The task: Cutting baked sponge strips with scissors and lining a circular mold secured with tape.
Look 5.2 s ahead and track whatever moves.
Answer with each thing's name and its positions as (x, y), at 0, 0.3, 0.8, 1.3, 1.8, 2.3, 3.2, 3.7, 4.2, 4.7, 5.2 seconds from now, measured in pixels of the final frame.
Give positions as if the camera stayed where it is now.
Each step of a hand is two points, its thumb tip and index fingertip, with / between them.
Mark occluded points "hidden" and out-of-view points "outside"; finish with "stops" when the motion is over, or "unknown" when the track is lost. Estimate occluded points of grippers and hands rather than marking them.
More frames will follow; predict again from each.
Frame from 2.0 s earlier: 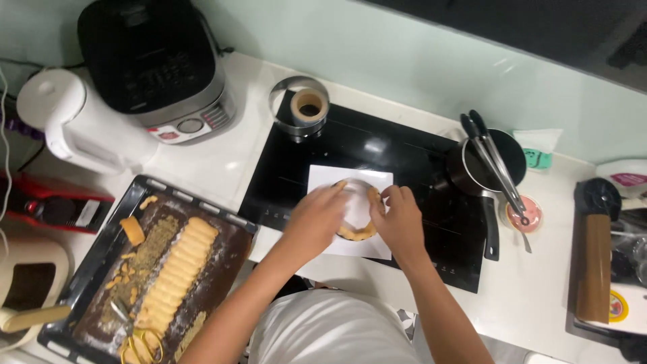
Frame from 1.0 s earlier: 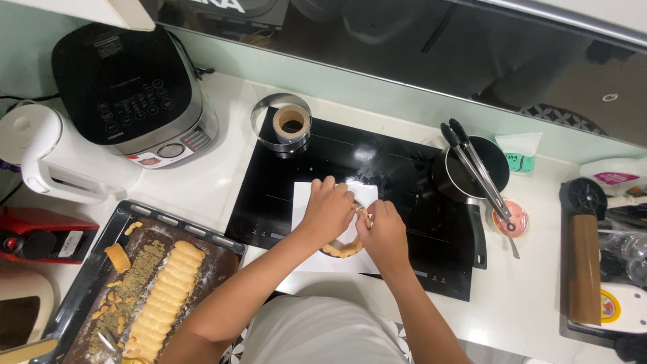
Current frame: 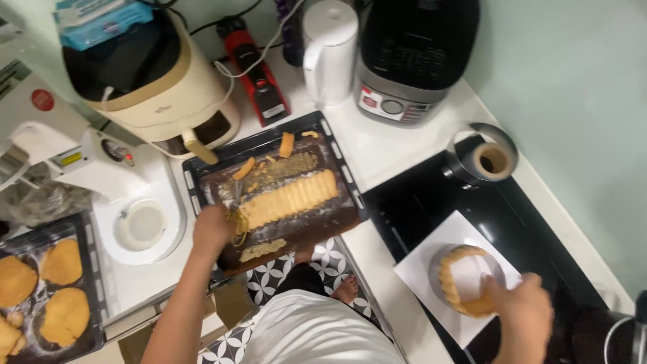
gold-handled scissors: (238, 214) (227, 211) (217, 214) (255, 240) (302, 224) (308, 220) (298, 228) (268, 258) (289, 270) (242, 247) (243, 243)
long ridged sponge strip: (289, 199) (289, 199) (283, 204) (274, 202) (274, 208) (276, 210) (272, 213) (266, 212) (282, 205) (264, 212) (268, 210)
curved ridged sponge strip: (457, 297) (471, 291) stops
left hand: (233, 213)/(225, 211) (230, 237)/(222, 218) (232, 244)/(228, 227) (281, 264)/(286, 256) (337, 243)/(340, 236) (338, 233)/(340, 230) (330, 238)/(334, 238) (295, 259)/(302, 262) (291, 266)/(301, 264) (290, 252)/(295, 247) (294, 243)/(298, 243)
right hand: (485, 281)/(523, 282) (403, 225)/(409, 215) (325, 192)/(338, 184) (320, 182)/(319, 176) (327, 187)/(329, 185) (330, 186)/(331, 183) (334, 175)/(342, 160) (305, 199)/(307, 189) (300, 203)/(303, 188) (291, 210)/(292, 203) (296, 206)/(298, 200)

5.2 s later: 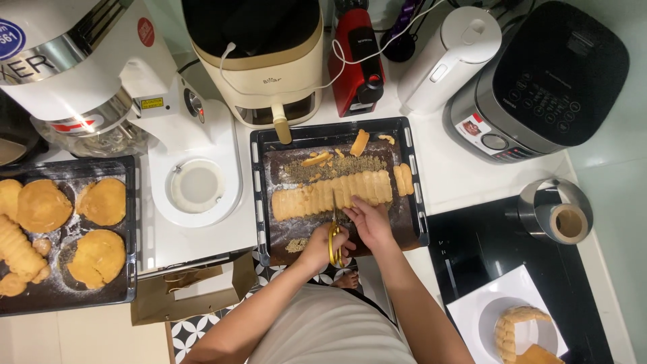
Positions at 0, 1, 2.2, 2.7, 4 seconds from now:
gold-handled scissors: (335, 231) (327, 205) (350, 221) (349, 224) (338, 216)
long ridged sponge strip: (334, 194) (382, 189) (426, 175) (404, 174) (365, 188)
left hand: (346, 235)/(346, 234) (350, 209)/(340, 194) (355, 236)/(362, 210) (354, 239)/(356, 214) (352, 225)/(345, 217)
right hand: (356, 198)/(358, 191) (396, 199)/(389, 183) (416, 186)/(424, 161) (398, 182)/(406, 159) (370, 183)/(363, 173)

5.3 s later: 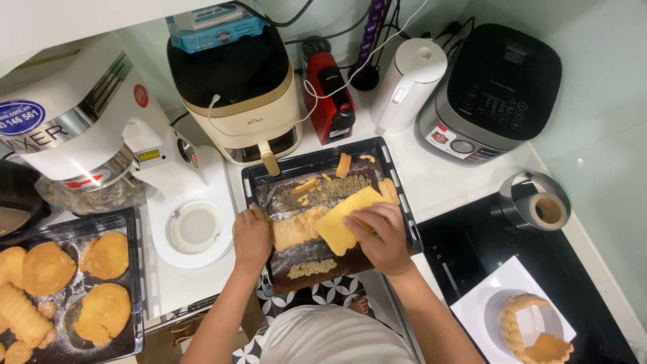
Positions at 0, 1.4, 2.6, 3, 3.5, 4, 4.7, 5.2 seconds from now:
gold-handled scissors: hidden hidden (330, 222) (330, 222) (330, 222) (330, 222) (275, 205) (252, 197)
long ridged sponge strip: (350, 218) (586, 349) (549, 343) (558, 344) (558, 333) (554, 322) (510, 310) (521, 303)
curved ridged sponge strip: (519, 342) outside (509, 358) (506, 357) (514, 362) (516, 359) (501, 348) (501, 348)
left hand: (263, 226)/(252, 207) (556, 339)/(575, 337) (536, 329)/(543, 331) (541, 328)/(555, 339) (540, 336)/(543, 314) (533, 322)/(532, 312) (273, 213)/(268, 208) (244, 217)/(230, 197)
right hand: (354, 224)/(346, 216) (554, 363)/outside (545, 359)/outside (545, 357)/outside (555, 350)/(584, 347) (547, 328)/(565, 309) (522, 327)/(524, 311) (532, 322)/(533, 305)

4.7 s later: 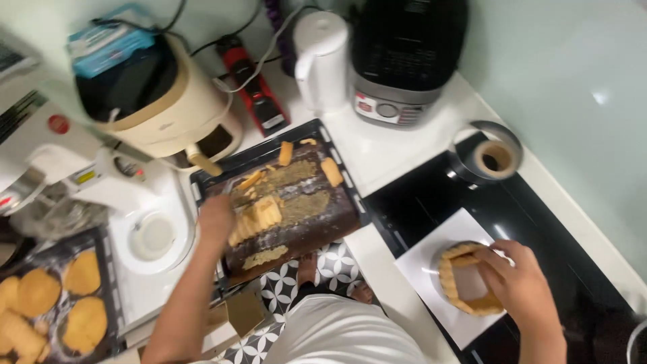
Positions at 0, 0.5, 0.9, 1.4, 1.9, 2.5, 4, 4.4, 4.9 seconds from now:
gold-handled scissors: (228, 203) (216, 202) (412, 244) (512, 267) (511, 267) (548, 299) (222, 237) (232, 225) hidden
long ridged sponge strip: (465, 253) (465, 242) (481, 250) (457, 250) (451, 245) hidden (480, 242) stops
left hand: (238, 211)/(233, 208) (216, 222)/(198, 207) (365, 244)/(381, 220) (455, 233)/(459, 239) (457, 233)/(460, 234) (481, 244)/(482, 239) (227, 242)/(215, 228) (416, 238)/(419, 228) (461, 245)/(460, 228)
right hand: (479, 266)/(478, 250) (480, 258)/(477, 241) (489, 258)/(489, 248) (483, 255)/(485, 237) (479, 258)/(486, 236) (478, 259)/(490, 232) (314, 218)/(318, 200) (475, 258)/(486, 242) (473, 253)/(487, 244)

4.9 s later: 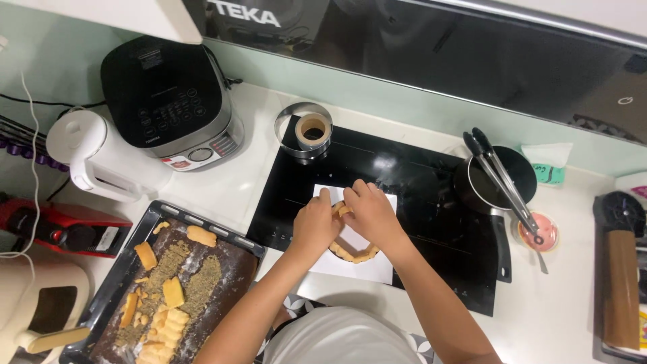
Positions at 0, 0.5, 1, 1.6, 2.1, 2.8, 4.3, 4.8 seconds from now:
long ridged sponge strip: (343, 209) (344, 211) (346, 210) (345, 213) (355, 213) (355, 213) (347, 213) (357, 205)
curved ridged sponge strip: (354, 256) (354, 256) (354, 256) (354, 256) (338, 254) (342, 260) (345, 263) (348, 253)
left hand: (338, 217)/(327, 205) (336, 216)/(328, 202) (337, 221)/(329, 206) (339, 222)/(329, 211) (320, 252)/(333, 232) (318, 248)/(327, 254) (336, 216)/(329, 207) (344, 201)/(347, 198)
right hand: (347, 216)/(348, 203) (347, 216)/(349, 206) (347, 217)/(349, 200) (346, 220)/(343, 206) (339, 258)/(347, 239) (338, 274)/(340, 261) (361, 205)/(359, 196) (366, 214)/(366, 202)

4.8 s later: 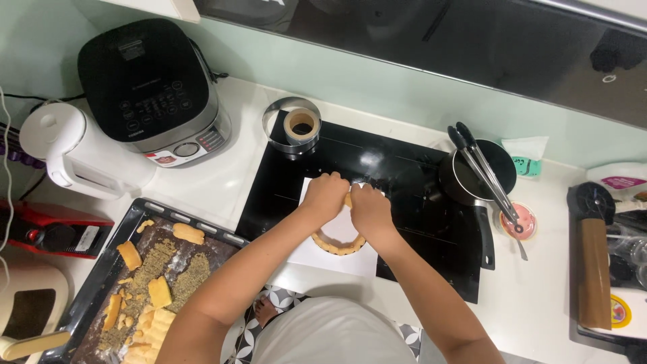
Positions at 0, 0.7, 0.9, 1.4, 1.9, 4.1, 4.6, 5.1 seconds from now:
long ridged sponge strip: (348, 199) (346, 200) (345, 201) (348, 196) (345, 201) (321, 166) stops
curved ridged sponge strip: (339, 248) (341, 248) (343, 249) (345, 244) (341, 249) (334, 195) stops
left hand: (334, 196)/(338, 193) (322, 209)/(311, 214) (331, 223)/(318, 216) (329, 216)/(321, 208) (334, 204)/(325, 194) outside outside outside
right hand: (356, 208)/(357, 196) (365, 217)/(375, 208) (362, 228)/(373, 213) (366, 223)/(376, 207) (355, 211)/(359, 196) unknown

